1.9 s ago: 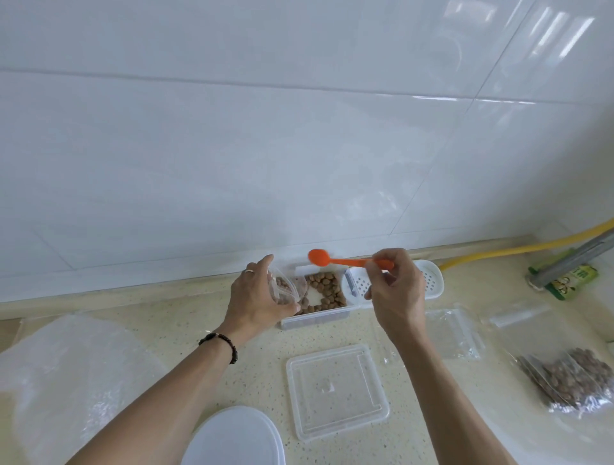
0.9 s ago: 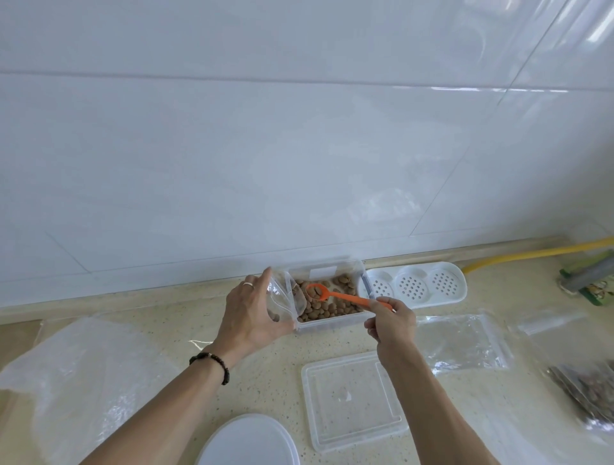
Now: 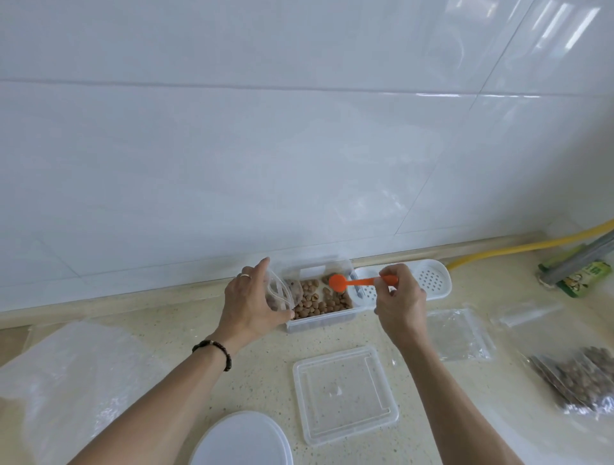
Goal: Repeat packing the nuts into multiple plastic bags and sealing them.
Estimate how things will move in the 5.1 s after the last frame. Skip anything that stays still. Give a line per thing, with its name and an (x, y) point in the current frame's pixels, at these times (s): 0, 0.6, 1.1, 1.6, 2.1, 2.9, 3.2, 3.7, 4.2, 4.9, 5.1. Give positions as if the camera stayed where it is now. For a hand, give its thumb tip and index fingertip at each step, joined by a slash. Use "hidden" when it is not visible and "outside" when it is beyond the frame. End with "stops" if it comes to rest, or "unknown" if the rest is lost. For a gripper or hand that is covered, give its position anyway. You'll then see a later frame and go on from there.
orange plastic spoon: (363, 282) (345, 301) (329, 277) (358, 278) (329, 293) (322, 275) (333, 275) (439, 376) outside outside outside
small clear zip bag: (280, 293) (273, 301) (290, 295) (280, 293) (279, 295) (289, 292) (289, 297) (337, 372) outside outside outside
left hand: (294, 310)/(266, 257) (290, 321)/(261, 264) (303, 305)/(276, 253) (294, 309)/(267, 255) (294, 316)/(266, 259) (306, 302)/(275, 246) (309, 308)/(275, 250) (358, 387)/(321, 307) outside/(376, 387) outside/(347, 398) outside/(288, 437)
right hand: (380, 276)/(380, 276) (366, 297)/(365, 294) (355, 269)/(353, 269) (381, 273)/(379, 273) (349, 289)/(346, 287) (347, 268)/(342, 271) (357, 272)/(354, 276) (458, 385)/(478, 393) outside outside (359, 456)/(344, 463)

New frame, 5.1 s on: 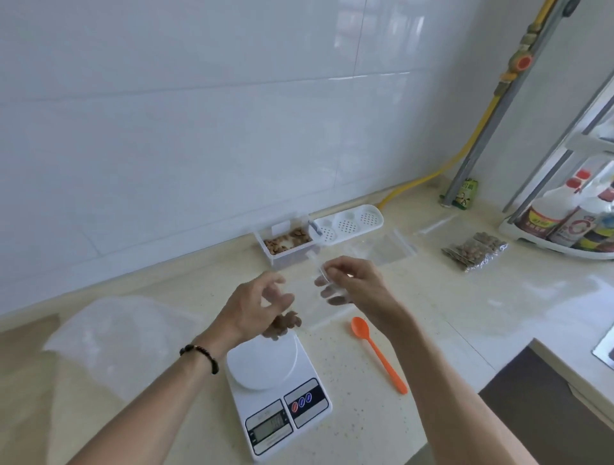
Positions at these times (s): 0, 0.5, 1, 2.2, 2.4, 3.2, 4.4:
small clear zip bag: (296, 305) (275, 330) (267, 336) (267, 336) (267, 336) (273, 304) (277, 276)
left hand: (294, 296)/(288, 281) (261, 314)/(260, 318) (244, 340)/(231, 318) (264, 341)/(247, 314) (290, 314)/(276, 289) (277, 249)/(271, 268) (280, 232)/(283, 239)
right hand: (328, 269)/(321, 274) (312, 307)/(314, 314) (293, 308)/(302, 291) (315, 314)/(325, 295) (342, 316)/(350, 311) (312, 271)/(309, 281) (301, 240)/(305, 254)

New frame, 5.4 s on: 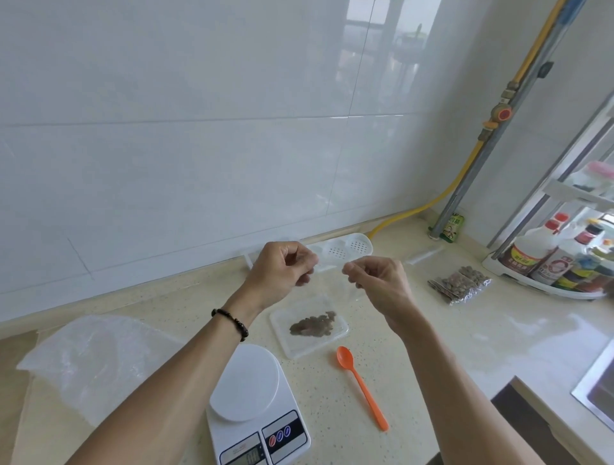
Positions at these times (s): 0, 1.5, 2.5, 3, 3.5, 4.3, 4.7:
small clear zip bag: (320, 302) (457, 264) (456, 271) stops
small clear zip bag: (371, 277) (371, 277) (369, 283) (368, 276) (300, 302) (249, 372) (237, 362)
left hand: (314, 256)/(313, 264) (437, 246)/(424, 254) (372, 286)/(356, 265) (356, 257)/(357, 250) (273, 295)/(276, 290) (211, 369)/(203, 357) outside/(222, 442)
right hand: (343, 264)/(343, 276) (471, 264)/(481, 269) (387, 281)/(392, 269) (398, 256)/(398, 255) (334, 293)/(337, 288) (289, 351)/(298, 339) (293, 438)/(294, 405)

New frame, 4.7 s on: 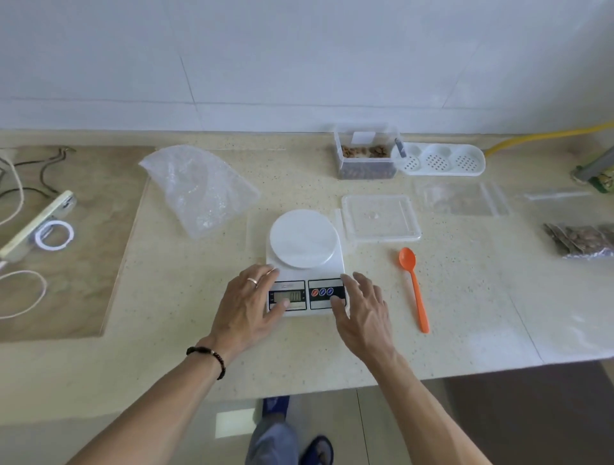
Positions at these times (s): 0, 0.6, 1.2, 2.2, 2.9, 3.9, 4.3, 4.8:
orange plastic spoon: (415, 289) (415, 289) (415, 289) (408, 283) (359, 201) (371, 144) (374, 139) (403, 136)
small clear zip bag: (299, 233) (299, 233) (299, 233) (299, 233) (310, 238) (345, 179) (347, 165) (332, 167)
left hand: (285, 299)/(273, 275) (293, 317)/(269, 268) (293, 317)/(269, 268) (374, 232)/(367, 213) (311, 194)/(308, 203) (348, 181)/(338, 134) (354, 165)/(344, 119) (346, 159)/(336, 128)
right hand: (334, 295)/(343, 273) (325, 316)/(331, 285) (323, 317)/(331, 285) (409, 283)/(407, 290) (348, 215)/(345, 212) (363, 157)/(360, 155) (362, 135)/(359, 144) (414, 131)/(418, 123)

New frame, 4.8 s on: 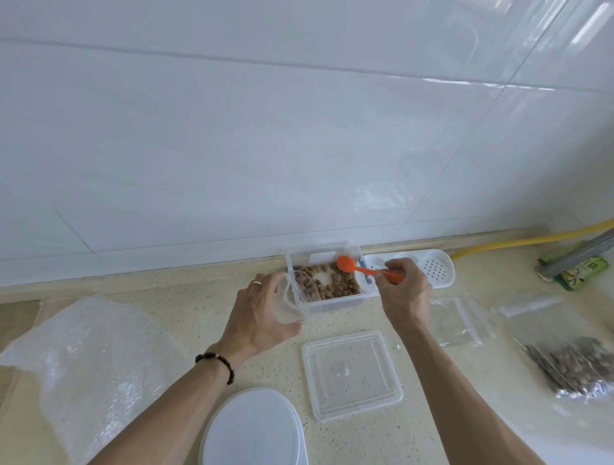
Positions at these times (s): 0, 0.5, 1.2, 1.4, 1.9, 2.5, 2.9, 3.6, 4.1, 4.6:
orange plastic spoon: (369, 271) (357, 286) (363, 281) (365, 267) (355, 257) (362, 251) (337, 285) (363, 260) (363, 251) (345, 277)
small clear zip bag: (288, 300) (287, 305) (289, 282) (297, 278) (305, 271) (291, 274) (278, 285) (298, 275) (299, 271) (288, 280)
left hand: (303, 322)/(287, 275) (303, 324)/(286, 278) (304, 302)/(284, 255) (306, 294)/(289, 246) (326, 287)/(304, 238) (304, 292)/(278, 244) (295, 307)/(270, 256) (311, 292)/(286, 244) (314, 287)/(288, 244) (301, 296)/(278, 252)
right hand: (382, 275)/(385, 264) (373, 279)/(374, 276) (382, 282)/(386, 278) (390, 266)/(392, 262) (373, 253)/(375, 253) (383, 252)/(384, 252) (352, 282)/(350, 282) (390, 260)/(388, 259) (382, 250)/(382, 251) (361, 280)/(353, 280)

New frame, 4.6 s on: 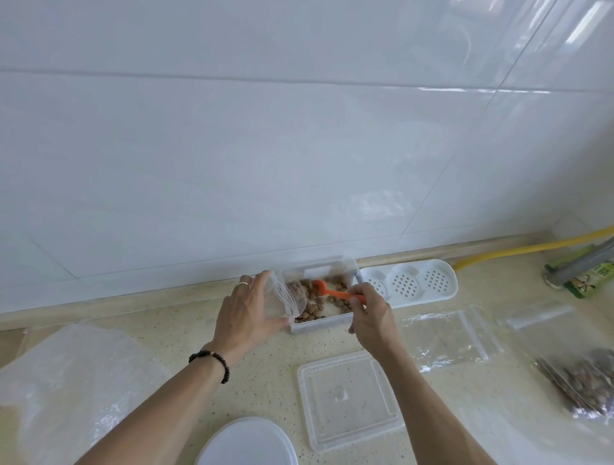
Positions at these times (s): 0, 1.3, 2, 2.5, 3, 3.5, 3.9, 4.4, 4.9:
orange plastic spoon: (340, 294) (364, 274) (347, 302) (355, 275) (378, 292) outside outside outside outside
small clear zip bag: (283, 297) (294, 292) (290, 299) (293, 291) (303, 299) (341, 417) outside outside outside
left hand: (294, 317)/(269, 270) (303, 305)/(280, 263) (298, 317)/(278, 268) (301, 301)/(280, 259) (319, 310)/(289, 261) (363, 449)/(339, 363) outside/(346, 418) outside/(342, 425) (228, 463)/outside
right hand: (357, 297)/(349, 297) (390, 275)/(380, 275) (367, 305)/(360, 300) (383, 279)/(376, 274) (410, 302)/(402, 295) outside outside outside (326, 462)/outside

